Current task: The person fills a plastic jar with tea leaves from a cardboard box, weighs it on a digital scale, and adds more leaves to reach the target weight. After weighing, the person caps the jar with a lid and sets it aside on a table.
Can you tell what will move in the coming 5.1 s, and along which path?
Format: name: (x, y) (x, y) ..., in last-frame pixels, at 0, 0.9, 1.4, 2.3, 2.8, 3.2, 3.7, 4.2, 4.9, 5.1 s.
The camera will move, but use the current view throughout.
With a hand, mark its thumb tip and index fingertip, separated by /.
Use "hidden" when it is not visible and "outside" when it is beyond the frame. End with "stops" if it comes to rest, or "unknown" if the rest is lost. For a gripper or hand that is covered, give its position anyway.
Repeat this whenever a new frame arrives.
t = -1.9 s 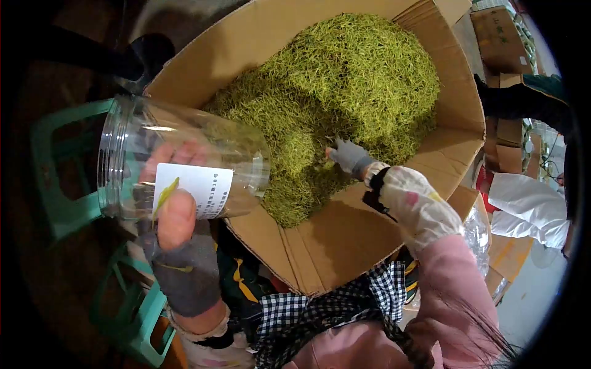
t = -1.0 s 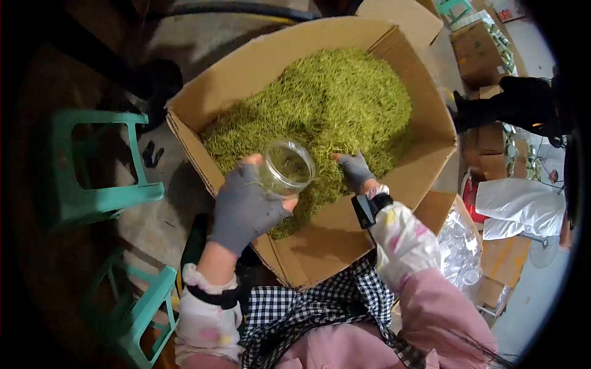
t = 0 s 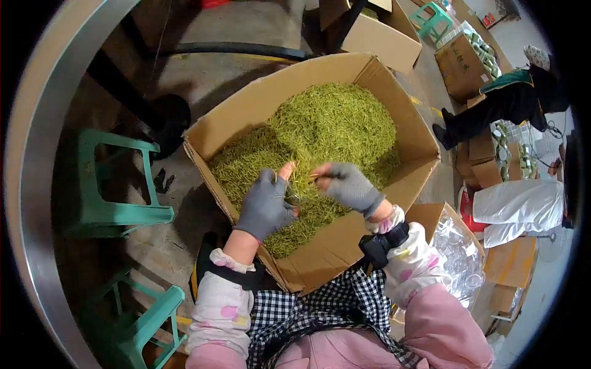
clear plastic jar with white label: (292, 188) (273, 168) (295, 180) (313, 190) (317, 252) (325, 255) hidden hidden hidden hidden
left hand: (292, 208)/(291, 159) (280, 187)/(258, 145) (293, 196)/(275, 143) (327, 208)/(310, 164) (328, 260)/(310, 215) (334, 263)/(306, 223) unknown
right hand: (315, 189)/(310, 180) (355, 180)/(368, 175) (358, 155)/(368, 151) (337, 198)/(338, 179) (415, 212)/(397, 207) (389, 206)/(380, 193) (381, 209)/(373, 197) (388, 215)/(379, 204) (446, 199)/(440, 199) (456, 236)/(455, 236)

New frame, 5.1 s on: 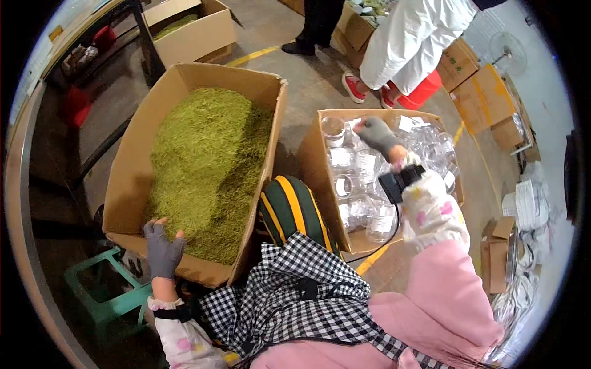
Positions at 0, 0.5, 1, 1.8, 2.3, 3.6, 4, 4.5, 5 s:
clear plastic jar with white label: hidden hidden (151, 218) (126, 224) (128, 222) (130, 222) (168, 225) (152, 218) (153, 219)
left hand: (179, 232)/(163, 218) (184, 233)/(165, 219) (169, 238)/(137, 210) (135, 229)/(120, 224) (138, 228)/(123, 223) (139, 227)/(124, 222) (177, 239)/(154, 224) (169, 231)/(134, 207) (164, 229)/(136, 207)
right hand: (349, 129)/(353, 129) (343, 175)/(346, 169) (156, 206)/(162, 196) (218, 215)/(218, 205) (216, 212)/(214, 198) (230, 216)/(221, 198) (183, 186)/(188, 173) (157, 195)/(161, 192) (154, 207)/(148, 188)

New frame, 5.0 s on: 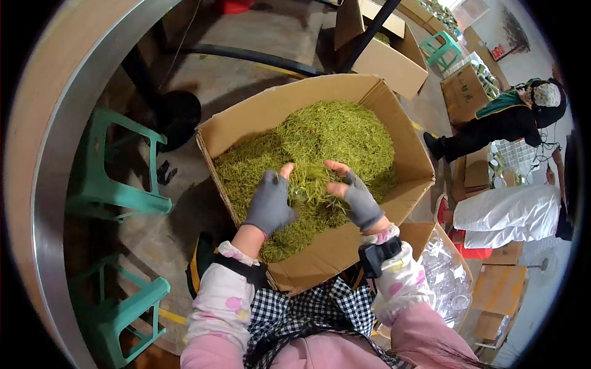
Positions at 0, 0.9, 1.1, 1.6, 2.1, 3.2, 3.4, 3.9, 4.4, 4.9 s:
clear plastic jar with white label: (295, 188) (279, 174) (271, 168) (274, 163) (281, 169) (289, 192) (284, 176) (268, 159) (278, 174) (295, 183)
left hand: (295, 206)/(290, 161) (287, 193)/(268, 147) (281, 186)/(249, 141) (290, 183)/(247, 142) (291, 189)/(258, 144) (294, 207)/(290, 164) (296, 191)/(277, 157) (271, 169)/(254, 146) (289, 189)/(265, 149) (296, 204)/(291, 160)
right hand: (323, 189)/(325, 164) (308, 151)/(298, 162) (286, 188)/(296, 186) (291, 194)/(297, 180) (292, 186)/(299, 182) (296, 183)/(299, 177) (327, 151)/(314, 150) (298, 238)/(304, 228) (312, 198)/(321, 194) (316, 177)/(319, 172)

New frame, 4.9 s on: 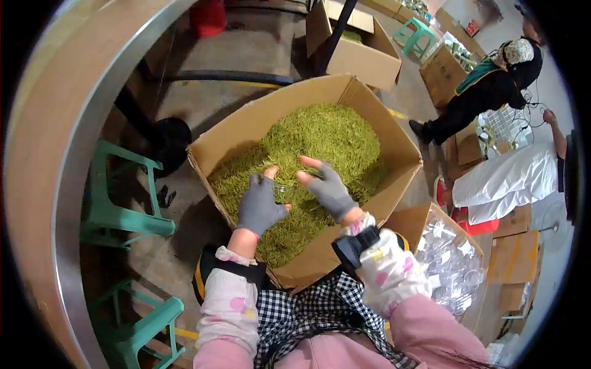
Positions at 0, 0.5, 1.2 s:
clear plastic jar with white label: (282, 184) (259, 176) (227, 201)
large cardboard box of tea leaves: (305, 177) (305, 177) (298, 153)
left hand: (287, 204)/(275, 164) (276, 193)/(247, 159) (246, 211)/(204, 190)
right hand: (299, 176)/(303, 171) (347, 241)/(343, 243) (286, 207)/(286, 214)

